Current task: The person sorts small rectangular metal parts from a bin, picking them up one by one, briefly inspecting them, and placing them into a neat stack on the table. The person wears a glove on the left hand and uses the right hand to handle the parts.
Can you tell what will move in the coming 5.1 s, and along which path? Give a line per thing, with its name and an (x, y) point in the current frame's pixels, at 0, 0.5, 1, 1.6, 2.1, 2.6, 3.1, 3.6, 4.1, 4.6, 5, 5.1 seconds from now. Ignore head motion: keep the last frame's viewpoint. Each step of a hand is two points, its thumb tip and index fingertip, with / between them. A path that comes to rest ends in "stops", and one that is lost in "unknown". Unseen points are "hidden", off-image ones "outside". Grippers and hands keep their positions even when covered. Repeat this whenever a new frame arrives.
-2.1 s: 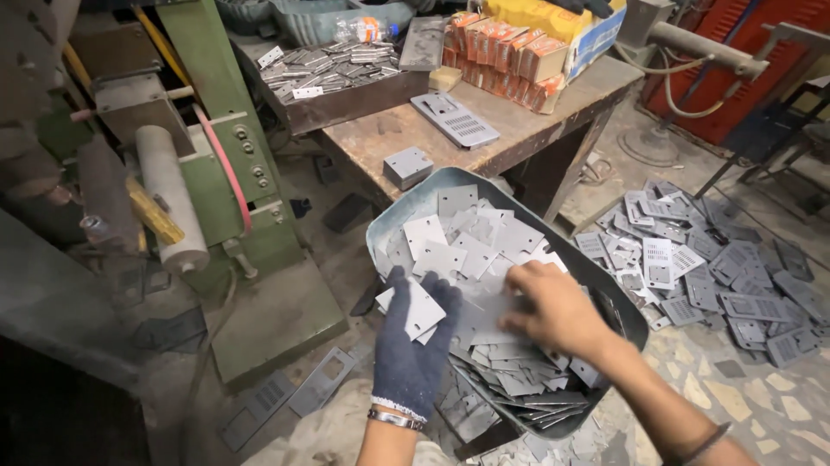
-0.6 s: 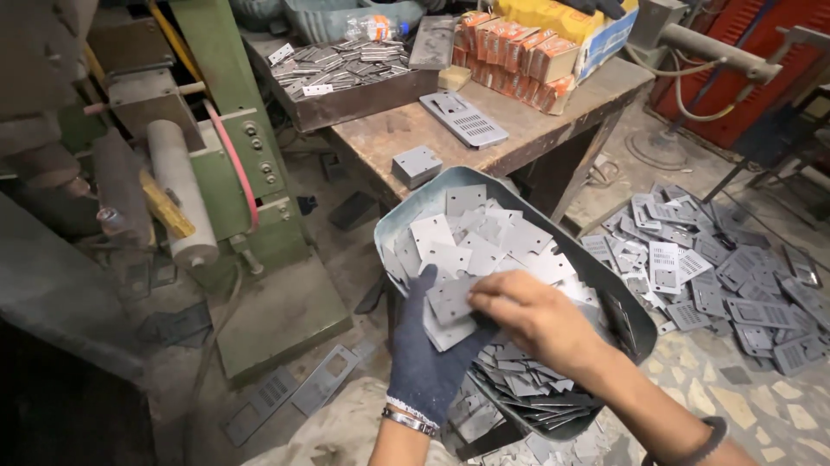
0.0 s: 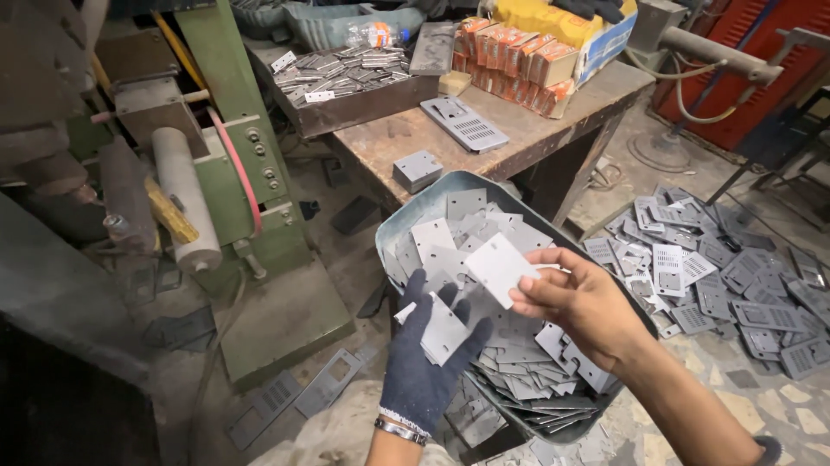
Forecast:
handful of small grey metal plates: (438, 330) (463, 333) (433, 319) (453, 329) (412, 327) (426, 307) (400, 315) (479, 361) (445, 346) (470, 352) (464, 340) (452, 327)
small grey metal plate: hidden hidden hidden hidden hidden hidden (490, 275) (478, 306) (461, 311) hidden hidden hidden
left hand: (424, 300)/(426, 274) (429, 296)/(464, 295) (396, 286)/(429, 278) (409, 282)/(458, 276) (379, 291)/(404, 286) (427, 304)/(413, 272) (391, 307)/(385, 283) (436, 301)/(496, 315) (406, 305)/(450, 283) (424, 307)/(469, 302) (430, 298)/(471, 285) (411, 296)/(444, 283)
right hand: (533, 275)/(528, 260) (504, 310)/(479, 302) (517, 306)/(523, 286) (481, 266)/(469, 249) (486, 294)/(503, 275) (488, 279)/(498, 300) (495, 285)/(502, 270) (488, 309)/(483, 297) (479, 299)/(469, 280) (481, 399)/(442, 301) (487, 367)/(469, 268) (496, 307)/(496, 249)

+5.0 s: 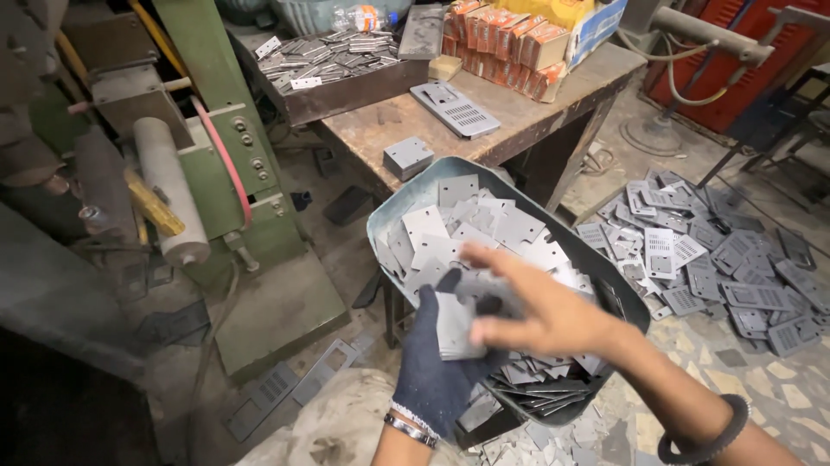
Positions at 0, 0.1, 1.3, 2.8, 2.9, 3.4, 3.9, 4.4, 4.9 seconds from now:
handful of small grey metal plates: (456, 326) (445, 313) (430, 314) (463, 271) (466, 270) (450, 286) (439, 295) (439, 295) (452, 298)
left hand: (421, 284)/(463, 270) (402, 283)/(436, 270) (392, 279)/(435, 266) (425, 222)/(484, 229) (425, 222)/(480, 228) (437, 269)/(460, 254) (446, 278)/(444, 253) (412, 267)/(457, 267) (416, 249)/(470, 257)
right hand: (480, 352)/(461, 253) (489, 292)/(488, 234) (484, 297)/(481, 292) (481, 313)/(449, 218) (480, 313)/(455, 217) (467, 294)/(487, 220) (489, 285)/(487, 283) (450, 295)/(457, 276) (455, 346)/(449, 250)

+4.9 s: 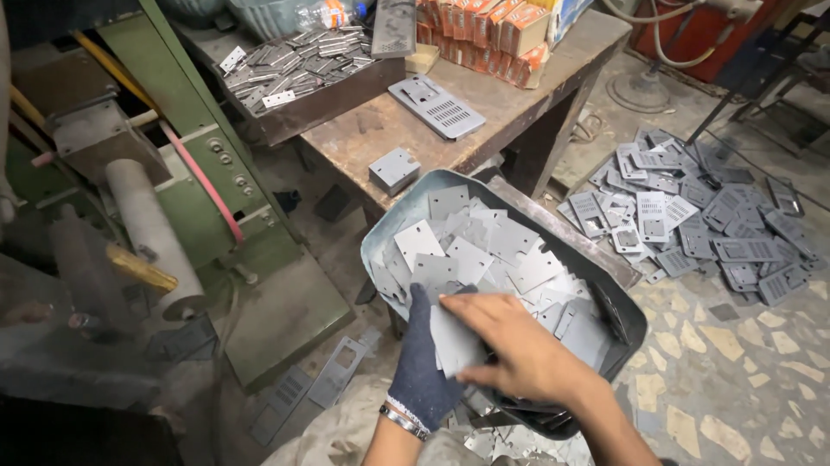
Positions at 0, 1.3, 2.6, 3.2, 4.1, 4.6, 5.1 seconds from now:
handful of small grey metal plates: (455, 339) (410, 332) (418, 328) (417, 326) (422, 326) (418, 322) (420, 332)
left hand: (414, 290)/(469, 291) (383, 306)/(405, 285) (388, 298)/(408, 280) (384, 301)/(410, 281) (388, 301)/(414, 284) (390, 299)/(422, 286) (401, 305)/(413, 287)
right hand: (463, 388)/(447, 294) (458, 276)/(467, 238) (460, 261)/(476, 232) (491, 246)/(503, 234) (523, 227)/(536, 230) (473, 296)/(460, 284) (520, 284)/(512, 230)

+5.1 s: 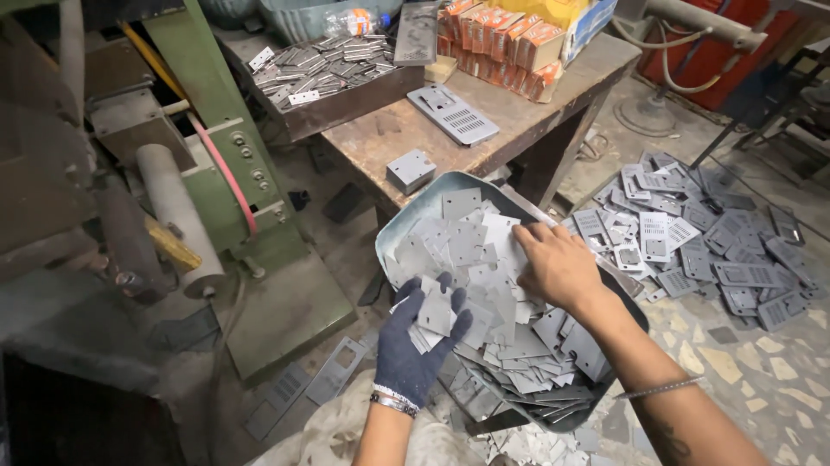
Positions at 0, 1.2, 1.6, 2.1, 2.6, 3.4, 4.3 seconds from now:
left hand: (413, 290)/(424, 274) (413, 291)/(419, 273) (413, 289)/(421, 271) (414, 291)/(422, 271) (414, 292)/(422, 273) (427, 304)/(423, 276) (420, 296)/(421, 273)
right hand: (525, 280)/(520, 228) (496, 290)/(511, 289) (518, 259)/(517, 244) (513, 301)/(508, 290) (527, 283)/(523, 279) (502, 277)/(506, 274) (470, 290)/(483, 274)

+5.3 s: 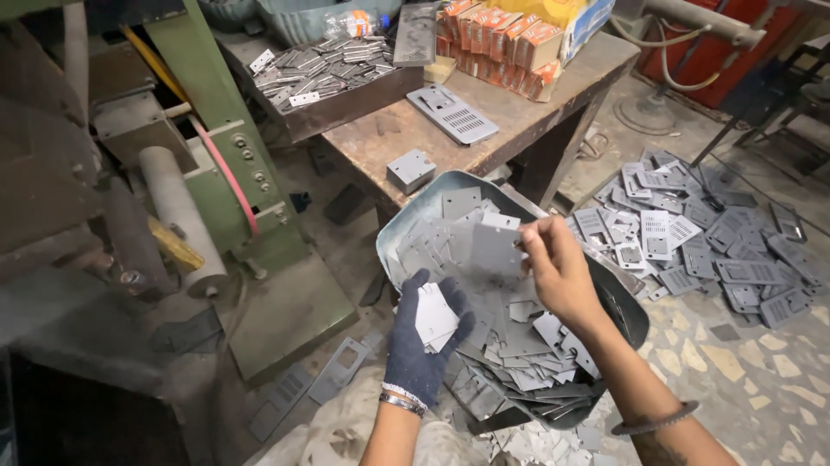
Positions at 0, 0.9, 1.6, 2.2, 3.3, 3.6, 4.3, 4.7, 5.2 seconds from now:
small grey metal plate: (497, 250) (428, 274) hidden hidden hidden hidden hidden hidden hidden
small grey metal plate: hidden hidden hidden hidden hidden hidden (490, 257) (441, 306) hidden
left hand: (411, 285)/(427, 273) (402, 281)/(436, 279) (396, 289)/(415, 272) (406, 286)/(425, 272) (404, 289)/(430, 270) (397, 285)/(419, 270) (399, 286)/(421, 271) (401, 286)/(431, 272) (396, 285)/(445, 276)
right hand: (525, 237)/(522, 241) (465, 290)/(456, 287) (471, 286)/(481, 279) (529, 226)/(525, 226) (439, 312)/(447, 290) (472, 314)/(478, 286) (509, 248)/(507, 256) (454, 298)/(458, 282) (455, 334)/(438, 277)

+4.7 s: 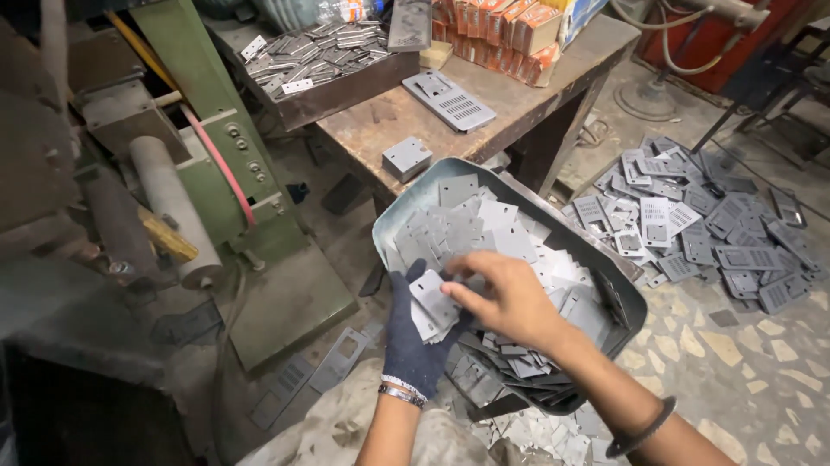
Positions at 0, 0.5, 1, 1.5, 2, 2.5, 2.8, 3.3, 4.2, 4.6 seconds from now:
handful of small grey metal plates: (431, 311) (431, 311) (422, 306) (440, 305) (445, 303) (440, 284) (437, 272) (423, 196) (386, 147) (384, 147)
left hand: (394, 277)/(425, 262) (389, 276)/(438, 266) (377, 281)/(430, 265) (415, 280)/(441, 268) (416, 267)/(452, 261) (407, 250)/(446, 243) (407, 245)/(445, 239) (390, 235)/(434, 237) (394, 244)/(426, 238) (406, 249)/(428, 241)
right hand: (447, 288)/(452, 272) (449, 324)/(431, 267) (445, 329)/(443, 317) (436, 336)/(401, 249) (446, 343)/(414, 249) (443, 322)/(416, 231) (439, 314)/(421, 214) (418, 231)/(426, 170) (378, 163)/(408, 126) (379, 162)/(403, 127)

